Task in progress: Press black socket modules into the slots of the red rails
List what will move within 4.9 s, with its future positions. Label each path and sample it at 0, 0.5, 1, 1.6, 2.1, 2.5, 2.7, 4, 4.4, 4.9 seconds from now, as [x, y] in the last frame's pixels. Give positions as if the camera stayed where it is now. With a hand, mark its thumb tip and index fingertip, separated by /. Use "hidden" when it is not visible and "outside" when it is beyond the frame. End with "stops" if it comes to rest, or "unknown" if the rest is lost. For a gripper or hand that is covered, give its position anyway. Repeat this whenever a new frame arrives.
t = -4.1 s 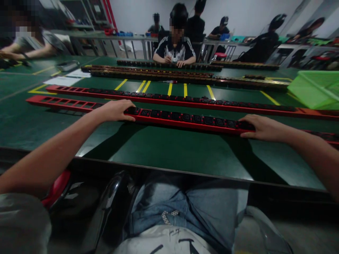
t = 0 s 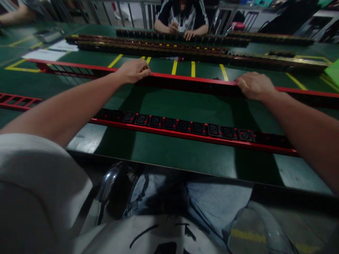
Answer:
red slotted rail: [192, 85] [192, 83] [189, 82] [191, 77] [194, 56] [194, 64] [193, 63] [188, 68] [189, 63] [189, 70]
left hand: [150, 74]/[146, 72] [153, 73]/[153, 74] [157, 87]/[156, 69] [154, 75]/[156, 65] [154, 59]/[151, 55] [156, 70]/[152, 61] [156, 69]/[152, 61] unknown
right hand: [236, 80]/[237, 84] [233, 86]/[235, 80] [223, 93]/[221, 76] [227, 93]/[225, 81] [231, 73]/[239, 59] [227, 77]/[235, 62] [228, 77]/[234, 62] [224, 80]/[228, 67] [227, 77]/[232, 61] [226, 92]/[230, 79]

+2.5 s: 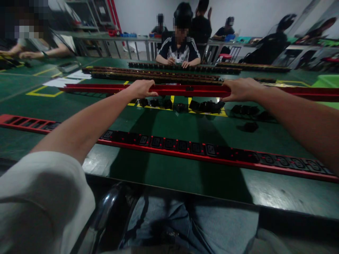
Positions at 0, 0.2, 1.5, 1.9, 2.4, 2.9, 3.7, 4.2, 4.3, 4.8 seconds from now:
red slotted rail: [190, 90] [189, 89] [184, 93] [185, 90] [186, 96] [182, 110] [185, 125] stops
bunch of black socket modules: [195, 107] [195, 107] [195, 107] [195, 107] [195, 107] [195, 107] [195, 107] [195, 107] [199, 90] [196, 96]
right hand: [219, 100]/[224, 88] [219, 101]/[223, 89] [216, 103]/[219, 92] [219, 101]/[221, 89] [219, 113]/[221, 102] [212, 111]/[215, 115] [246, 111]/[244, 111] unknown

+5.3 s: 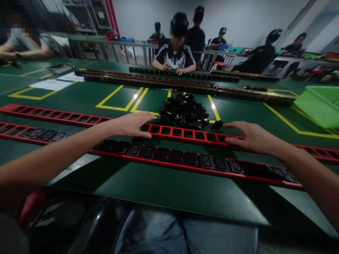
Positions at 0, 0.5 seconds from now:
red slotted rail: [183, 133] [187, 123]
left hand: [153, 132]/[157, 118] [149, 126]/[150, 117]

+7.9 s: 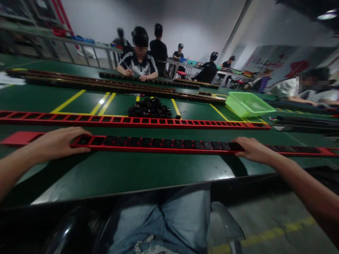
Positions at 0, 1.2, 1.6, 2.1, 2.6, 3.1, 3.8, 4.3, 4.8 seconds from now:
red slotted rail with black sockets: [183, 145] [194, 153] stops
left hand: [92, 148]/[91, 136] [113, 165]/[115, 148] [113, 166]/[118, 149] [114, 166]/[118, 150] [113, 166]/[118, 150] [113, 167]/[118, 150] [113, 166]/[118, 150] [114, 166]/[118, 149] [130, 165]/[133, 149]
right hand: [235, 152]/[231, 145] [174, 161]/[173, 151] stops

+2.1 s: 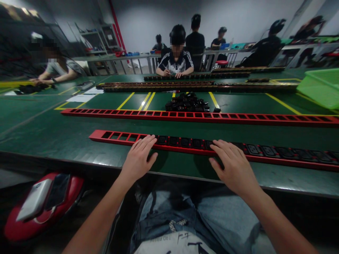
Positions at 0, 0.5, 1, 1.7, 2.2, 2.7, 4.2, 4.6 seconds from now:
left hand: [155, 152]/[158, 139] [155, 152]/[158, 139] [154, 152]/[158, 139] [155, 152]/[158, 139] [155, 152]/[158, 138] [167, 154]/[170, 139] [165, 153]/[168, 140] [169, 156]/[175, 141]

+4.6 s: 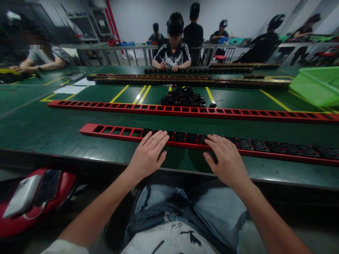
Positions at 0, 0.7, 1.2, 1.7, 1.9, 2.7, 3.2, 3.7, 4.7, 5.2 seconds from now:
left hand: [164, 149]/[170, 135] [175, 152]/[179, 140] [177, 155]/[181, 141] [184, 171]/[191, 150] [183, 171]/[190, 150] [183, 170]/[187, 152] stops
right hand: [205, 151]/[203, 140] [205, 151]/[203, 140] [205, 151]/[203, 140] [205, 151]/[204, 141] [205, 151]/[204, 141] [201, 158]/[192, 147] [201, 157]/[193, 146] [208, 153]/[203, 142] [208, 153]/[203, 145] [209, 151]/[208, 142]

